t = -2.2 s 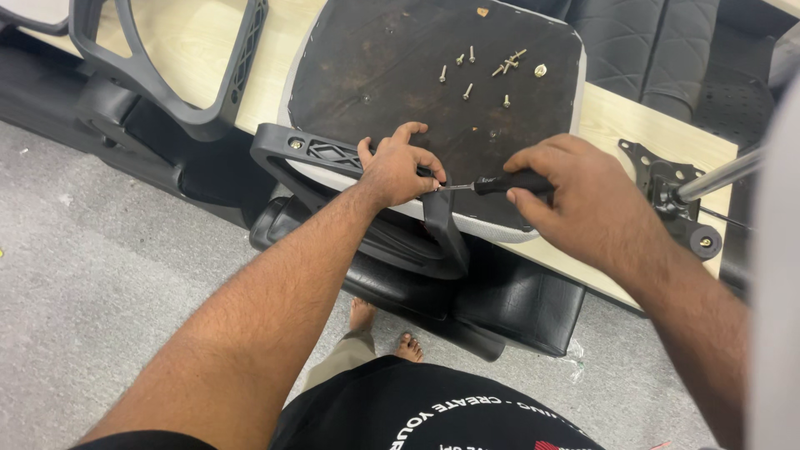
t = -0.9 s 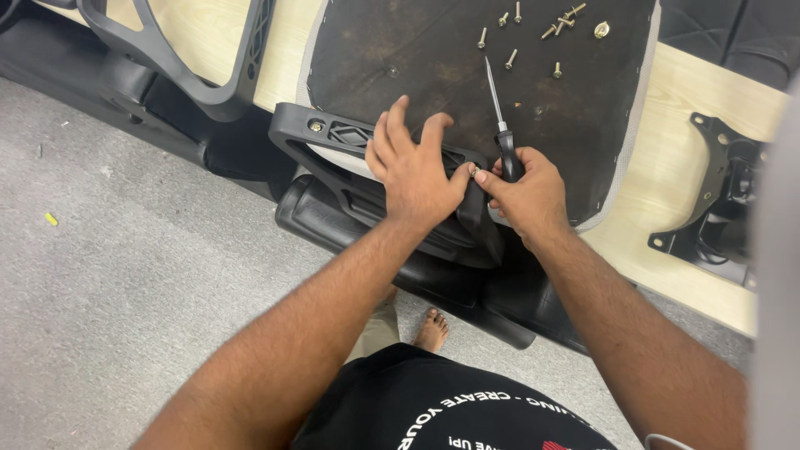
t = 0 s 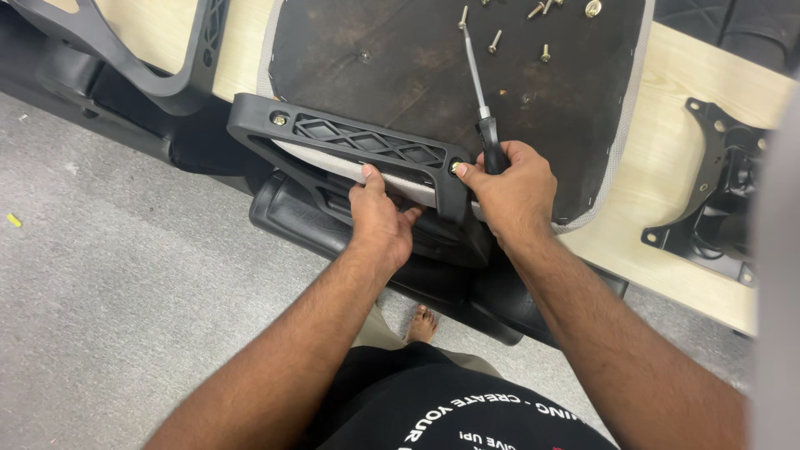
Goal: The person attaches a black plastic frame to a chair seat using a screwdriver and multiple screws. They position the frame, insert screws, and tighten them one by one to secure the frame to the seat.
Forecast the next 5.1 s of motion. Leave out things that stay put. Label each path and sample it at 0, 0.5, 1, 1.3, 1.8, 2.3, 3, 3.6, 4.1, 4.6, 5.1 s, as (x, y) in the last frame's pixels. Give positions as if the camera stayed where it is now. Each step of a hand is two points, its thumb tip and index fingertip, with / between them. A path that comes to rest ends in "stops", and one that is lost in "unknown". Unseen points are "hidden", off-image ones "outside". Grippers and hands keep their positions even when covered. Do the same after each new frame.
black-handled screwdriver: (485, 117) (496, 119) (493, 116) (493, 119) (494, 118) (476, 107) (443, 130) (437, 129) (514, 104) (535, 136) (514, 132)
black plastic armrest frame: (355, 177) (352, 172) (347, 175) (351, 174) (346, 173) (345, 176) (346, 176) (345, 177) (335, 179) (352, 180) (353, 180)
brass-colored screw: (456, 166) (452, 164) (452, 164) (452, 164) (452, 164) (443, 164) (440, 166) (440, 166) (440, 166) (447, 162) (447, 162)
left hand: (363, 167)/(377, 172) (372, 165)/(381, 175) (387, 144)/(369, 179) (412, 147)/(348, 176) (426, 157)/(342, 184) (424, 156)/(343, 181) (396, 145)/(341, 177) (402, 145)/(339, 178) (433, 150)/(360, 107) (447, 161)/(446, 161) (447, 160)/(447, 159)
right hand: (461, 169)/(481, 166) (462, 165)/(477, 167) (462, 165)/(479, 161) (464, 170)/(479, 159) (467, 167)/(479, 157) (451, 158)/(467, 145) (416, 194)/(453, 153) (422, 186)/(456, 153) (526, 159)/(543, 119) (552, 122)/(592, 91) (525, 97)/(573, 80)

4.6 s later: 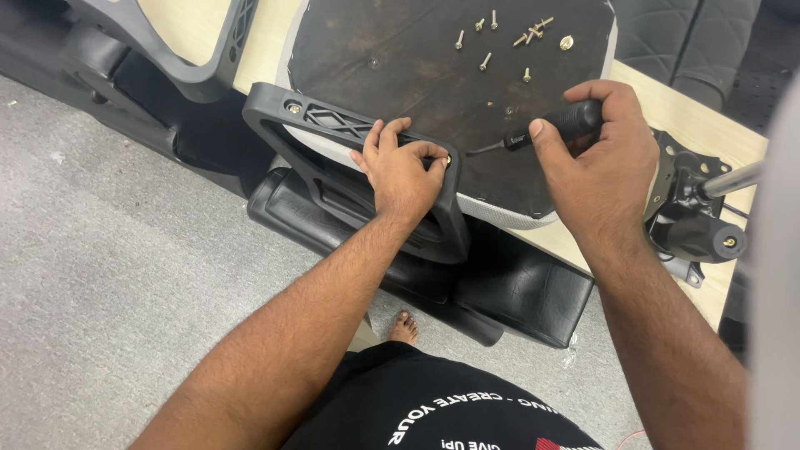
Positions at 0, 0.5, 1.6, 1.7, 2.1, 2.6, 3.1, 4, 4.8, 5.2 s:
black-handled screwdriver: (525, 136) (508, 129) (486, 114) (488, 114) (497, 120) (493, 127) (485, 132) (476, 140) (464, 157) (466, 154)
right hand: (539, 124)/(572, 102) (520, 100)/(558, 89) (500, 72)/(503, 57) (512, 75)/(502, 57) (510, 99)/(520, 61) (515, 120)/(524, 87) (502, 124)/(501, 93) (494, 146)/(487, 115) (467, 175)/(481, 152) (451, 162)/(489, 145)

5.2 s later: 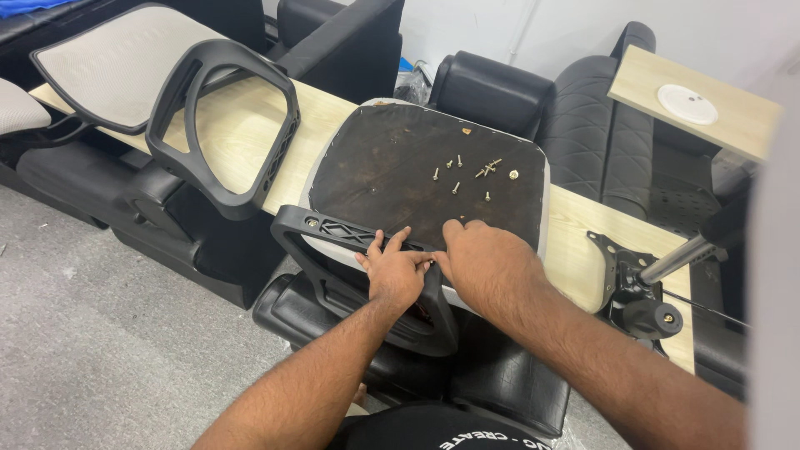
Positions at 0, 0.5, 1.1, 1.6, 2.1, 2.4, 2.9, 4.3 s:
black-handled screwdriver: (448, 256) (449, 253) (450, 250) (452, 259) (461, 250) (454, 256) (446, 245) (475, 252)
black plastic armrest frame: (362, 278) (362, 271) (353, 259) stops
left hand: (428, 266)/(434, 260) (429, 263)/(432, 257) (427, 262)/(429, 255) (428, 260)/(427, 256) (430, 261)/(428, 256) (431, 262)/(430, 255) (430, 260)/(429, 254) (431, 247)/(428, 228)
right hand: (438, 261)/(465, 249) (448, 272)/(462, 260) (454, 265)/(465, 247) (463, 272)/(482, 265) (477, 246)/(504, 251) (465, 266)/(483, 253) (454, 258)/(467, 242) (492, 252)/(506, 252)

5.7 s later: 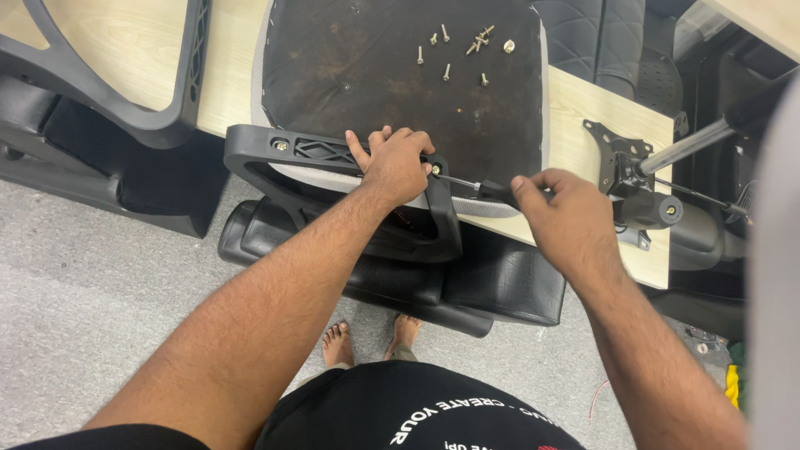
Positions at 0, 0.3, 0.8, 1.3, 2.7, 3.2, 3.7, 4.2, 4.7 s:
black-handled screwdriver: (491, 190) (489, 205) (489, 212) (488, 186) (497, 155) (483, 149) (450, 159) (467, 150) (463, 160)
left hand: (428, 171)/(430, 159) (427, 174)/(428, 161) (428, 171)/(425, 157) (426, 166)/(426, 157) (433, 169)/(433, 158) (432, 168)/(433, 157) (443, 179)/(435, 171) (444, 177)/(440, 171) (436, 175)/(438, 174)
right hand: (517, 184)/(529, 194) (515, 206)/(524, 216) (511, 213)/(517, 220) (510, 182)/(522, 189) (510, 146)/(530, 147) (506, 156)/(511, 133) (455, 159)/(483, 152) (472, 132)/(498, 131) (493, 176)/(475, 152)

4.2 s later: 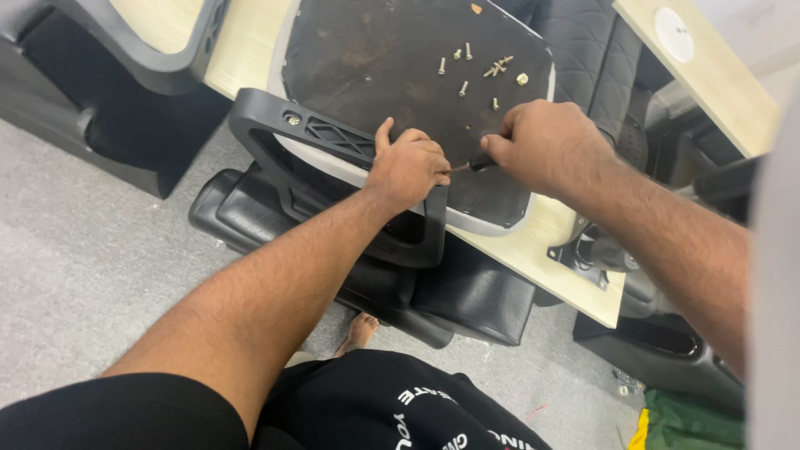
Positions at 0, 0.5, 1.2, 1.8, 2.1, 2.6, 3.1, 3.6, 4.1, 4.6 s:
black-handled screwdriver: (480, 162) (475, 171) (480, 164) (478, 161) (484, 162) (480, 165) (470, 165) (490, 160) (477, 175) (496, 167)
black plastic armrest frame: (340, 177) (344, 181) (343, 181) (340, 183) (341, 184) (339, 186) (332, 187) (334, 192) (338, 194) (343, 190)
left hand: (448, 185)/(445, 179) (440, 181)/(443, 181) (449, 188)/(444, 178) (444, 180)/(438, 177) (445, 182)/(441, 178) (442, 183)/(438, 179) (445, 183)/(442, 176) (449, 182)/(447, 181) (454, 193)/(449, 190) (424, 201)/(381, 184)
right hand: (489, 146)/(511, 151) (502, 191)/(488, 166) (489, 148)/(500, 149) (491, 167)/(503, 153) (494, 142)/(510, 139) (493, 178)/(507, 160) (476, 150)/(499, 151) (518, 126)/(512, 132) (527, 117)/(524, 150) (554, 97)/(547, 130)

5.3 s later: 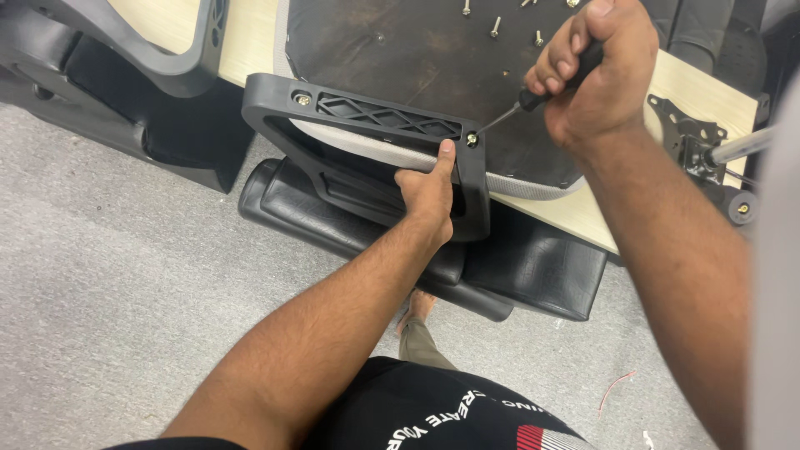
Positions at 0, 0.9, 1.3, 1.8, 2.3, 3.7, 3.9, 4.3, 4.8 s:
black-handled screwdriver: (531, 99) (525, 89) (528, 98) (513, 111) (507, 108) (354, 115) (342, 102) (258, 78) (289, 72)
black plastic armrest frame: (369, 156) (366, 158) (366, 155) (361, 157) (356, 158) (374, 178) (374, 171) (368, 165) (362, 163)
brass-colored screw: (471, 139) (467, 136) (467, 131) hidden hidden (470, 156) stops
brass-colored screw: (302, 99) (302, 99) (302, 99) (302, 99) (302, 99) (299, 122) (299, 118) (273, 113) (288, 114)
left hand: (449, 144)/(417, 171) (462, 138)/(423, 83) (471, 144)/(471, 131) (471, 142)/(463, 136) (465, 151)/(458, 147) (290, 120)/(292, 123) (289, 117)/(291, 120) (277, 106)/(301, 119) (280, 108)/(299, 122)
right hand: (600, 17)/(586, 55) (537, 28)/(552, 25) (551, 124)/(565, 79) (546, 115)/(551, 91) (533, 118)/(547, 101) (377, 127)/(388, 108) (363, 116)/(366, 84) (282, 84)/(268, 53) (282, 56)/(313, 22)

